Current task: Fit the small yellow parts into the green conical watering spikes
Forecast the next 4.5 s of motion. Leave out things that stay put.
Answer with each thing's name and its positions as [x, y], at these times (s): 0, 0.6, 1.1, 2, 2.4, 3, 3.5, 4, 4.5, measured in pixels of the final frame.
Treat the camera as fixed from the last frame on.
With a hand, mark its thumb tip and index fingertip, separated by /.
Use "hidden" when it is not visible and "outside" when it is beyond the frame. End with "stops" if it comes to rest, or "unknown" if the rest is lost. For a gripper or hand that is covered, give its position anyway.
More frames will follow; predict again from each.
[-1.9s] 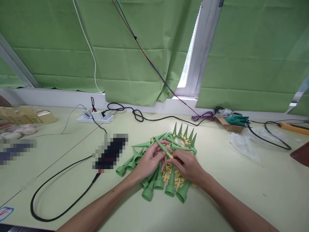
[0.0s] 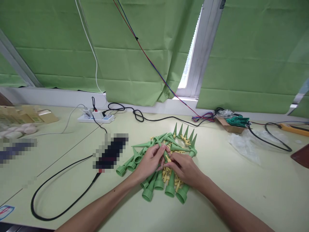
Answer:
green conical watering spike: [166, 155] [163, 151] [168, 154] [166, 123] [167, 128] stops
left hand: [166, 145]/[171, 152] [168, 149]/[174, 150] [170, 157]/[177, 146] [173, 162]/[173, 168] [174, 164]/[174, 169] stops
right hand: [167, 163]/[173, 168] [167, 163]/[168, 157] [172, 160]/[172, 161] [167, 120]/[167, 122] [170, 124]/[168, 126] [172, 125]/[169, 124] [173, 133]/[171, 133] [168, 134]/[170, 134] [170, 141]/[171, 139]

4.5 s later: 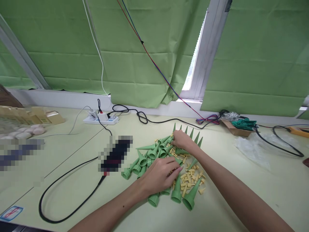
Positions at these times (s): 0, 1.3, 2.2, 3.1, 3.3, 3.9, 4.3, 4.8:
green conical watering spike: hidden [174, 154] [168, 155] [169, 157] [170, 159] [170, 160] [171, 161] [170, 164]
left hand: [181, 168]/[180, 173] [177, 156]/[177, 156] [172, 149]/[168, 150] [171, 149]/[170, 149] [173, 151]/[172, 151] [172, 151]/[173, 151] [172, 153]/[173, 152] [171, 154]/[176, 152]
right hand: [173, 143]/[175, 141] [178, 160]/[177, 158] [179, 157]/[175, 157] [175, 166]/[177, 169] [175, 166]/[177, 169] [176, 160]/[176, 162] [179, 153]/[179, 156] [181, 151]/[179, 152]

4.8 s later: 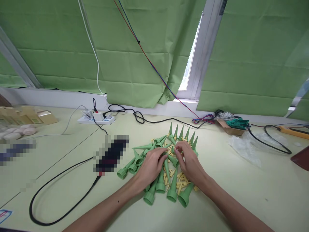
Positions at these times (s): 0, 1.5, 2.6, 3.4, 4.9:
left hand: [167, 154]/[172, 152] [169, 150]/[169, 157] [168, 150]/[169, 157] [166, 152]/[165, 159] [168, 153]/[170, 156]
right hand: [177, 150]/[175, 151] [175, 156]/[170, 154] [175, 155]/[172, 157] [174, 156]/[171, 158] [176, 153]/[174, 155]

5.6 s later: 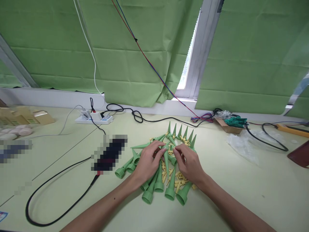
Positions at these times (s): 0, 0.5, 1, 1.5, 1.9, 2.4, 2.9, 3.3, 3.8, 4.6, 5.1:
green conical watering spike: [166, 159] [166, 158] [167, 158] [167, 159] [167, 159] [166, 159] [168, 159] [167, 159] [168, 157] [170, 155] [171, 150]
left hand: [166, 148]/[168, 148] [165, 148]/[168, 145] [166, 148]/[168, 145] [165, 148]/[168, 144] [165, 149]/[170, 145] [165, 148]/[170, 147] [168, 151]/[170, 148] [168, 151]/[168, 149] [167, 154]/[170, 151] [168, 155]/[171, 153] [164, 147]/[165, 152]
right hand: [176, 152]/[174, 154] [177, 152]/[174, 155] [177, 153]/[175, 156] [177, 153]/[174, 156] [177, 153]/[175, 157] [177, 154]/[174, 157] [177, 153]/[175, 156] [176, 152]/[174, 157] [174, 150]/[174, 158] [174, 149]/[179, 160] [179, 147]/[182, 158]

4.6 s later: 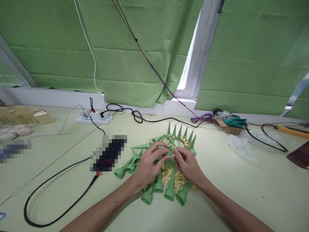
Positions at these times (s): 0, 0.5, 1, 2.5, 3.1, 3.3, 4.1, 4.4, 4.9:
left hand: [167, 156]/[171, 154] [164, 147]/[165, 152] [166, 149]/[158, 162] [170, 161]/[176, 157] [169, 151]/[168, 147] [169, 150]/[170, 158] [174, 162]/[170, 155] [171, 161]/[173, 156] [169, 157]/[168, 159]
right hand: [174, 149]/[179, 161] [178, 148]/[181, 158] [178, 151]/[176, 158] [176, 152]/[182, 162] [180, 148]/[184, 159] [181, 149]/[183, 159] stops

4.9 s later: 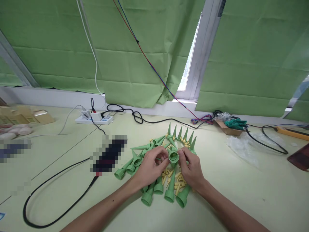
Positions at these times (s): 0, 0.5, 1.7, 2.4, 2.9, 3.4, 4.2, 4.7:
left hand: [169, 158]/[168, 160] [170, 150]/[171, 162] [170, 161]/[177, 157] [174, 157]/[169, 163] [175, 161]/[171, 154] [168, 161]/[176, 157] [171, 151]/[172, 162] [174, 160]/[170, 159]

